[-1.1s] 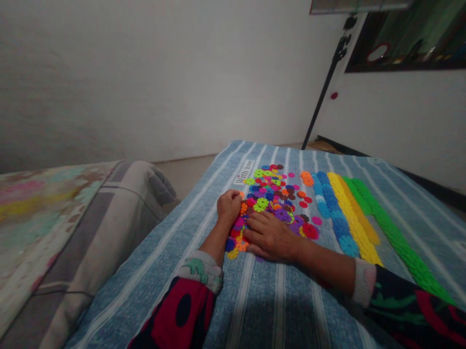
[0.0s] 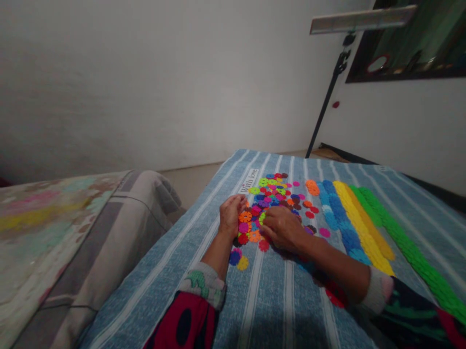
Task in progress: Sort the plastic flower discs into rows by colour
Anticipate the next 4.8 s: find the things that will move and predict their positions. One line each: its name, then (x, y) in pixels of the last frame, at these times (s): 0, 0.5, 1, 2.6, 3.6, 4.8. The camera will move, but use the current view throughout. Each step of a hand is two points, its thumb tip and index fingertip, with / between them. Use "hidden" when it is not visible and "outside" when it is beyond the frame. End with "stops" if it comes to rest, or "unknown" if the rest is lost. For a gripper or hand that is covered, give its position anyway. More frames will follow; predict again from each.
orange flower disc: (245, 217) (245, 214) (284, 193) hidden hidden hidden
orange flower disc: hidden (246, 203) (245, 202) (243, 206) (312, 191) hidden
left hand: (242, 197)/(243, 197) (240, 196)/(241, 196) (242, 197)/(241, 195) (241, 202)/(239, 198) (244, 202)/(243, 200) (248, 205)/(248, 203)
right hand: (259, 226)/(266, 232) (244, 219)/(248, 218) (286, 192)/(285, 195) (240, 207)/(243, 208) (316, 190)/(314, 194) (297, 224)/(296, 227)

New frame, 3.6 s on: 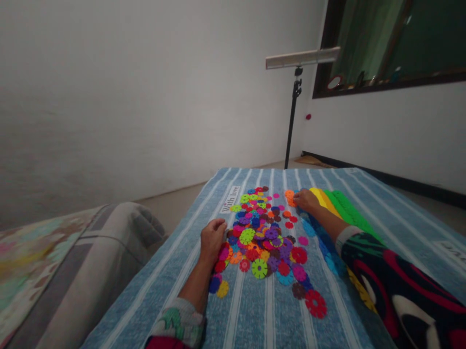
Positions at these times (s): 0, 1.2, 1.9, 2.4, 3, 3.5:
left hand: (226, 224)/(226, 222) (230, 227)/(231, 224) (238, 234)/(239, 233) (230, 244)/(231, 241) (230, 236)/(233, 234) (233, 235)/(234, 234)
right hand: (297, 201)/(295, 205) (279, 239)/(279, 241) (285, 267)/(282, 271) (288, 269)/(284, 265) (291, 259)/(282, 257) (282, 249)/(281, 250)

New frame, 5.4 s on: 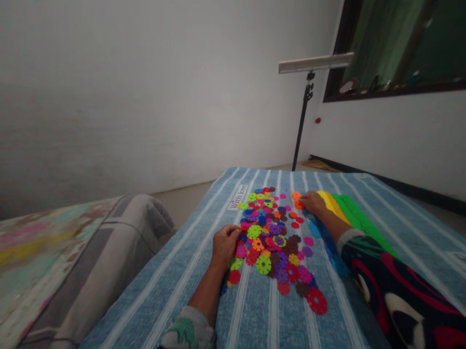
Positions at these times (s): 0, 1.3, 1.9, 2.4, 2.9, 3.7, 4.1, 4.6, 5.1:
orange flower disc: (258, 244) (260, 245) (259, 241) (301, 205) (300, 206) hidden hidden hidden hidden
right hand: (303, 202)/(301, 205) (267, 244)/(264, 244) (259, 240)/(263, 247) (306, 200)/(304, 206) (305, 203)/(303, 208) (262, 249)/(266, 251) (240, 255)/(243, 251) (246, 253)/(245, 251) (246, 252)/(247, 247)

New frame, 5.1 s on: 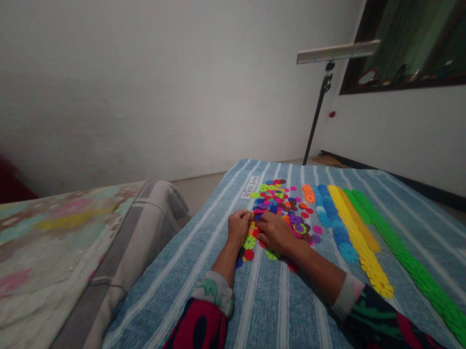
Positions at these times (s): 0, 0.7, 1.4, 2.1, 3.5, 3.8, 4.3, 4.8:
orange flower disc: (257, 233) (258, 228) (308, 197) hidden hidden hidden hidden hidden
orange flower disc: hidden hidden hidden hidden hidden hidden (268, 219) (255, 227)
left hand: (250, 215)/(252, 216) (255, 222)/(255, 216) (253, 219)/(253, 216) (253, 218)/(254, 216) (244, 212)/(245, 209) (244, 210)/(244, 208) (246, 212)/(247, 210) (248, 212)/(248, 211)
right hand: (257, 235)/(257, 230) (258, 225)/(260, 226) (310, 191)/(309, 198) unknown

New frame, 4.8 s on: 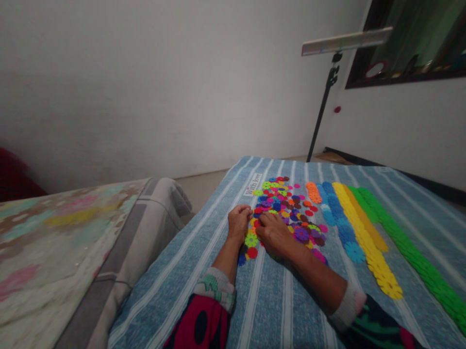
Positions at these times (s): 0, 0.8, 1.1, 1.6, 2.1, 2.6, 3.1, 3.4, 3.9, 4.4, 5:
pile of mixed-colour flower discs: (282, 215) (282, 215) (282, 215) (282, 215) (282, 215) (282, 215) (288, 218) stops
orange flower disc: (258, 224) (296, 200) (314, 196) (313, 196) (313, 197) (314, 197) hidden hidden hidden hidden hidden
left hand: (251, 210)/(251, 208) (252, 209)/(252, 207) (252, 209)/(252, 208) (253, 209)/(252, 209) (252, 209)/(252, 209) (253, 210)/(254, 210) (269, 222)/(274, 218) (269, 228)/(274, 224) (270, 224)/(272, 225) (270, 227)/(271, 230) (273, 236)/(273, 240)
right hand: (259, 233)/(259, 235) (299, 197)/(296, 204) (319, 193)/(319, 200) (316, 197)/(318, 199) (315, 198)/(317, 199) unknown

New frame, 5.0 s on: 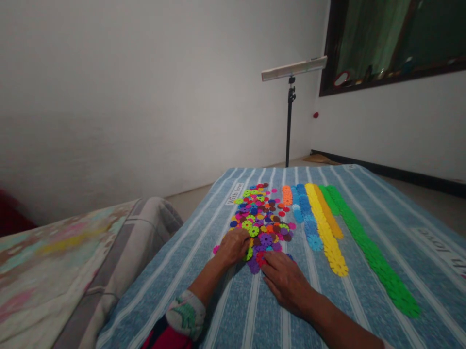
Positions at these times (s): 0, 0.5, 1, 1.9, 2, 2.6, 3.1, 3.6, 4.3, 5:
pile of mixed-colour flower discs: (259, 226) (254, 225) (261, 224) (258, 228) (258, 228) (258, 228) (255, 222) (257, 223) (251, 223) (247, 220)
left hand: (249, 240)/(251, 244) (269, 246)/(275, 241) (247, 230)/(255, 230) (231, 224)/(238, 221) (229, 223)/(235, 219) (222, 222)/(225, 217) (279, 241)/(285, 234) (261, 238)/(262, 238) (280, 229)/(277, 228) (284, 216)/(281, 214)
right hand: (268, 277)/(259, 270) (271, 268)/(269, 273) (278, 261)/(277, 269) (281, 261)/(279, 267) (280, 261)/(279, 268) (281, 261)/(279, 267) (284, 256)/(281, 263) stops

